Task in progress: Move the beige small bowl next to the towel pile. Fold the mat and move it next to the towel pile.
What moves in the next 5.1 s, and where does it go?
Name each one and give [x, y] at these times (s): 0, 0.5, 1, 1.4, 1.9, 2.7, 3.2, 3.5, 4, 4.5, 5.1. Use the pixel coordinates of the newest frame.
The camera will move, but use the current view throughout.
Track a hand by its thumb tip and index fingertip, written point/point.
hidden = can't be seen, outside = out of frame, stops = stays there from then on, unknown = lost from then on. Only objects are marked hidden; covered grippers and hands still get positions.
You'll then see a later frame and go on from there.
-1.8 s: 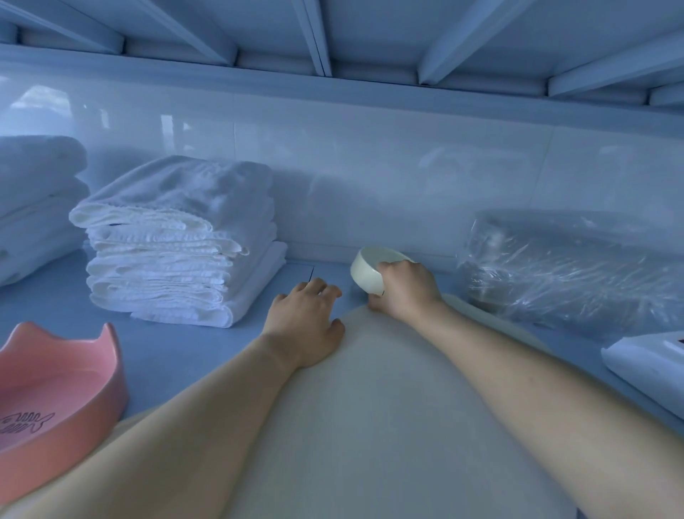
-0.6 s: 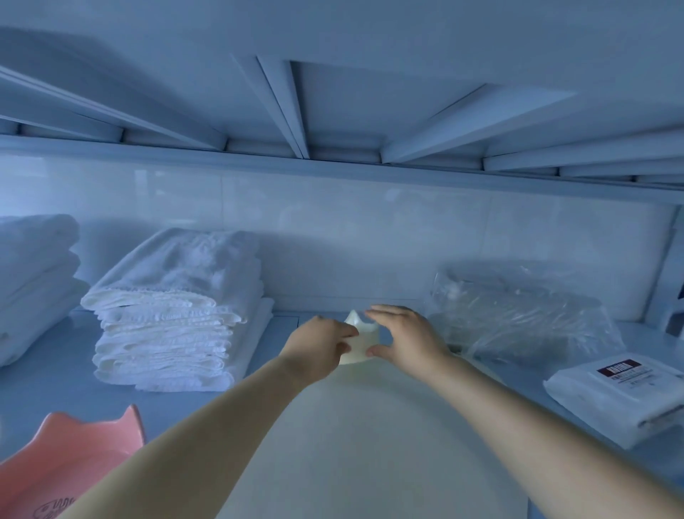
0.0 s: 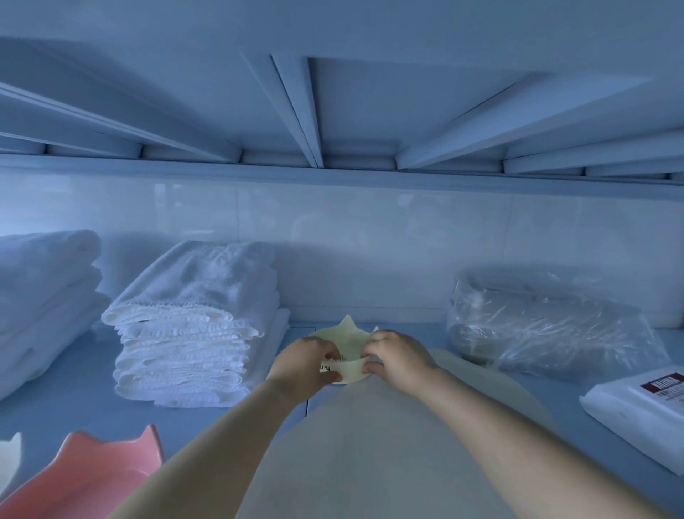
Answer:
beige oval silicone mats: [369, 465] [369, 465] [369, 465] [369, 465] [369, 465] [369, 465] [328, 461] [320, 464] [321, 451] [341, 452] [374, 438]
left hand: [337, 369]/[339, 357] [329, 365]/[337, 345] [376, 416]/[381, 395] [395, 446]/[398, 429] outside outside outside outside outside outside outside
right hand: [361, 364]/[362, 356] [350, 357]/[358, 351] [391, 415]/[387, 391] [421, 453]/[408, 420] outside outside outside outside outside outside outside

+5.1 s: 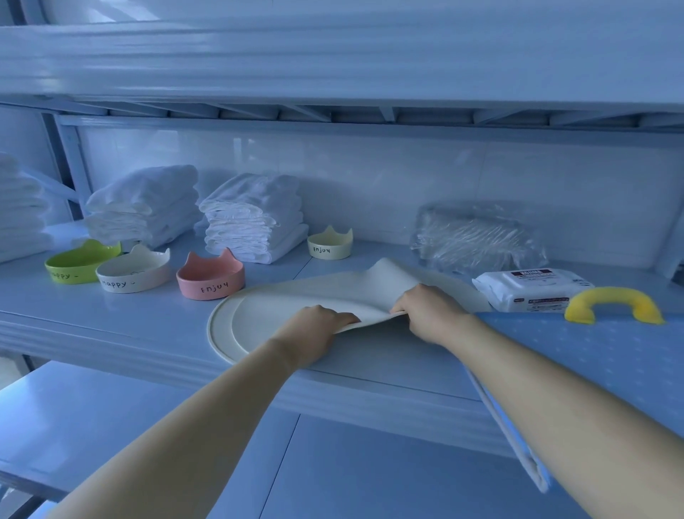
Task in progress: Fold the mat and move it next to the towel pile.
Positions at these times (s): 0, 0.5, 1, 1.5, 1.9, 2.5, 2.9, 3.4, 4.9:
beige oval silicone mats: [347, 302] [347, 302] [339, 310] [341, 316] [342, 323] [337, 322] stops
left hand: [325, 325]/[360, 312] [320, 343]/[345, 327] [323, 318]/[325, 315] [306, 304]/[315, 295] [303, 291]/[305, 279] [299, 299]/[301, 282] [289, 309]/[291, 290] [286, 308]/[290, 293] [323, 272]/[326, 257]
right hand: [425, 313]/[409, 322] [400, 326]/[408, 332] [363, 350]/[367, 325] [333, 309]/[336, 304] [321, 304]/[329, 288] [322, 307]/[328, 290] [317, 313]/[324, 294] [321, 305]/[325, 295] [373, 298]/[380, 294]

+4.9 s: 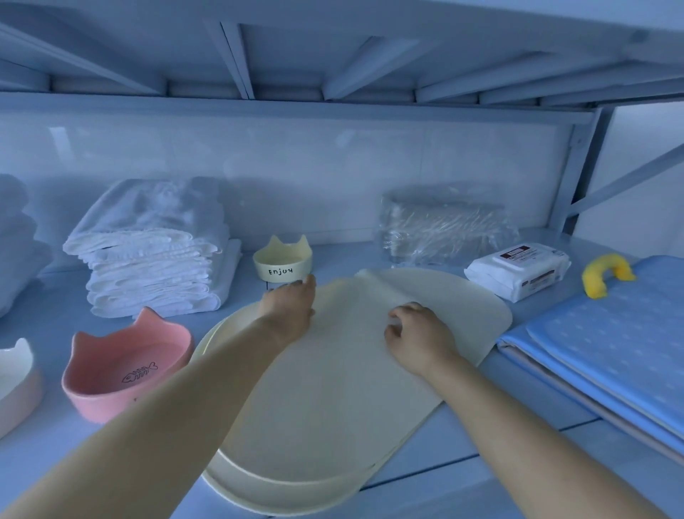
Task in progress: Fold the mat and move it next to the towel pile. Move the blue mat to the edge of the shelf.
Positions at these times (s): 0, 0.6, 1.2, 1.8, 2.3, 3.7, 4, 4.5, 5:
beige oval silicone mats: [344, 364] [346, 344] [347, 338] [344, 348] [352, 341] [387, 321] stops
folded blue mat with yellow handle: [620, 342] [620, 342] [620, 342] [620, 342] [620, 342] outside outside outside outside
left hand: [308, 303]/[305, 282] [308, 291]/[303, 270] [357, 343]/[347, 314] [339, 361]/[343, 327] [336, 359]/[334, 325] [661, 398]/[667, 362] outside outside outside
right hand: [392, 323]/[391, 314] [355, 333]/[358, 313] [370, 322]/[371, 298] [359, 339]/[374, 310] [345, 332]/[357, 306] outside outside outside outside

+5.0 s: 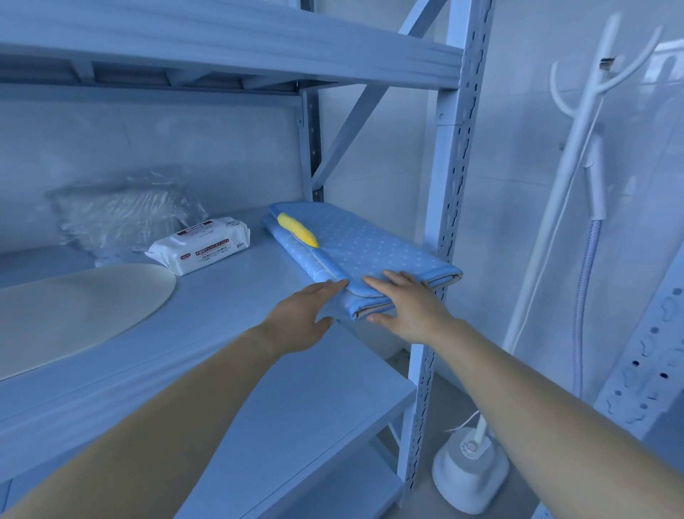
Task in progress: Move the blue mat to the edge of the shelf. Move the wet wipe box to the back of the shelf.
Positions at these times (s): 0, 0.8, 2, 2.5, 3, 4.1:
folded blue mat with yellow handle: [358, 248] [353, 239] [252, 211] stops
white wet wipe pack: [201, 244] [201, 244] [195, 240] [210, 239] [224, 239] [205, 230]
left hand: [331, 316]/[343, 274] [307, 312]/[317, 272] [185, 272]/[173, 232] [215, 265]/[206, 230] [198, 268]/[202, 240] [130, 224]/[129, 186]
right hand: [367, 313]/[364, 272] [332, 299]/[334, 267] [205, 259]/[209, 233] [212, 230]/[227, 221] [206, 226]/[220, 217] [160, 206]/[140, 185]

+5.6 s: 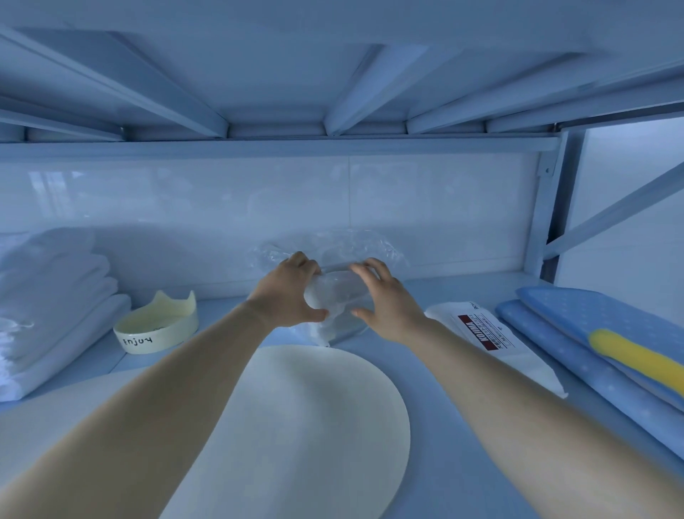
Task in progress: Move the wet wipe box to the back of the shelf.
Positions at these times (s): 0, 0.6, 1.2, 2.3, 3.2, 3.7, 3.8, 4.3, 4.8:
white wet wipe pack: [492, 345] [492, 345] [492, 345] [508, 364] [467, 314] [455, 295] [455, 294] [456, 288] [447, 284]
clear plastic package: [331, 287] [296, 290] stops
left hand: [327, 314]/[319, 277] [261, 316]/[271, 262] [307, 343]/[313, 301] [501, 413]/[491, 372] [466, 348]/[458, 316] [445, 322]/[445, 299] [442, 321]/[444, 301] [443, 322]/[448, 304] [434, 314]/[432, 304]
right hand: [353, 310]/[350, 267] [306, 313]/[293, 270] [342, 349]/[337, 311] [543, 427]/[530, 394] [488, 341]/[468, 314] [473, 313]/[453, 290] [470, 317]/[451, 293] [469, 321]/[457, 311] [465, 307]/[458, 281]

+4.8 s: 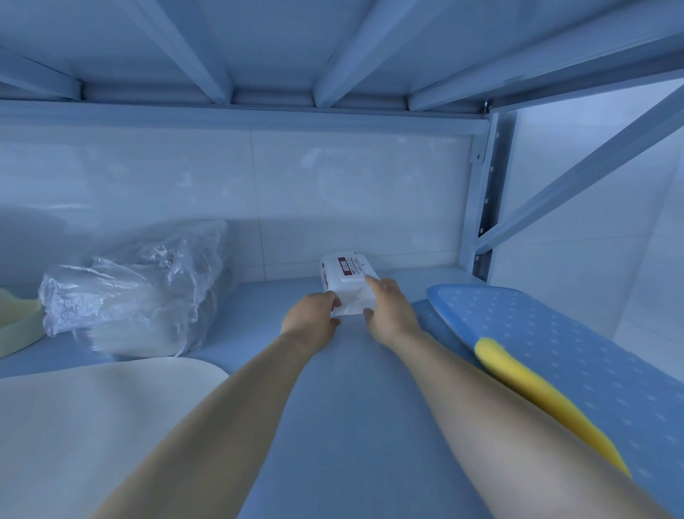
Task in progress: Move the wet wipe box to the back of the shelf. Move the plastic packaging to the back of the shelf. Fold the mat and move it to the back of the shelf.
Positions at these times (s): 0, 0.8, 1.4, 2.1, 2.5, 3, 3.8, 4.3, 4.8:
beige oval silicone mats: [69, 433] [69, 433] [69, 433] [69, 433] [69, 433] [69, 433] [69, 433] [69, 433] outside
white wet wipe pack: [348, 281] [327, 278] [326, 276] [332, 287] stops
clear plastic package: [141, 292] [141, 292] [141, 292] [136, 289] [158, 291] [256, 272] [252, 275] [251, 281] [251, 281]
left hand: [334, 316]/[334, 304] [313, 321]/[309, 296] [293, 316]/[297, 279] [130, 309]/[121, 269] [164, 308]/[152, 274] [264, 289]/[259, 252] [251, 316]/[255, 256] [177, 430]/[169, 390] [135, 488]/[146, 435]
right hand: [370, 308]/[367, 278] [333, 301]/[334, 289] [329, 302]/[328, 273] [137, 310]/[149, 271] [158, 311]/[178, 272] [273, 292]/[283, 266] [277, 295]/[281, 266] [176, 417]/[178, 368] [198, 458]/[207, 411]

